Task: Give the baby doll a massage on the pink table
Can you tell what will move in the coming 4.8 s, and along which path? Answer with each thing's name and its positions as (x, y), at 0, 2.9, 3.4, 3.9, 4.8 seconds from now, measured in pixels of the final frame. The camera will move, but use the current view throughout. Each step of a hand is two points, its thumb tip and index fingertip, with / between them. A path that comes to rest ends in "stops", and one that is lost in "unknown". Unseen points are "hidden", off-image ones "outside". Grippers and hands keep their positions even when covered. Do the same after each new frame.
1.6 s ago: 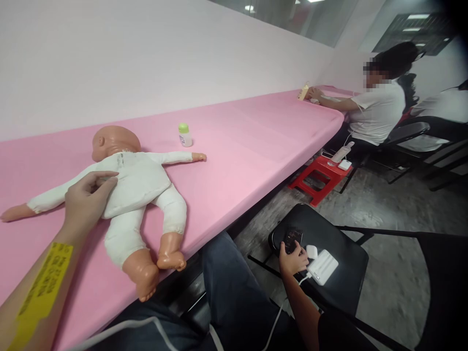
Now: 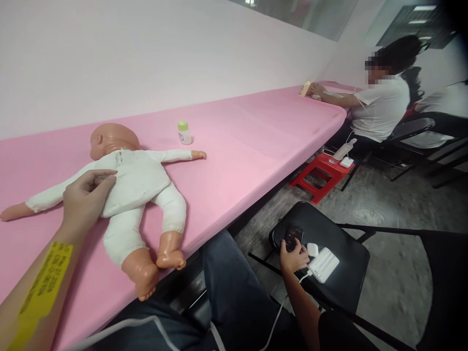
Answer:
left hand: (116, 181)/(121, 180) (116, 184)/(127, 186) (114, 184)/(128, 193) (116, 180)/(122, 181) (112, 179)/(117, 175)

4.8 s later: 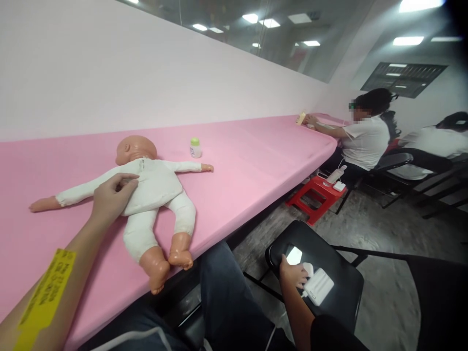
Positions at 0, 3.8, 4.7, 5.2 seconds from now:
right hand: (284, 252)/(298, 261) (220, 157)/(212, 160) (219, 157)/(212, 161) (214, 156)/(208, 161)

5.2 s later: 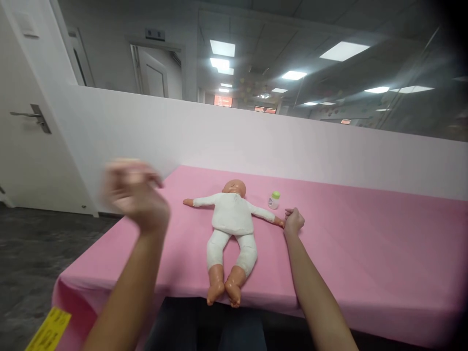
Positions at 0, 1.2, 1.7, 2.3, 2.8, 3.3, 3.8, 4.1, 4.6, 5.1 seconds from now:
left hand: (150, 165)/(158, 169) (231, 211)/(227, 215) (229, 209)/(231, 205) (227, 209)/(228, 209) (225, 211)/(225, 211) (230, 211)/(225, 212) (231, 210)/(226, 212) stops
right hand: (294, 208)/(287, 210) (241, 212)/(239, 210) (235, 211)/(233, 209) stops

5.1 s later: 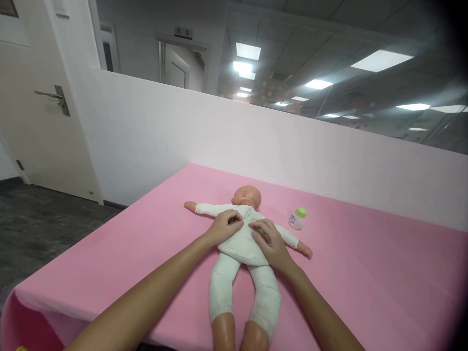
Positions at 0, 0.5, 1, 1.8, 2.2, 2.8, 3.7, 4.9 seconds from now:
left hand: (243, 222)/(242, 224) (245, 227)/(235, 228) (245, 226)/(241, 222) (243, 225)/(241, 217) (242, 224)/(239, 220) (243, 224)/(236, 224) (233, 223)/(240, 221) (238, 222)/(232, 226)
right hand: (254, 233)/(249, 227) (250, 235)/(253, 231) (250, 236)/(251, 221) (251, 234)/(253, 218) (252, 233)/(255, 229) (252, 233)/(253, 223) (254, 233)/(255, 232) (255, 233)/(254, 228)

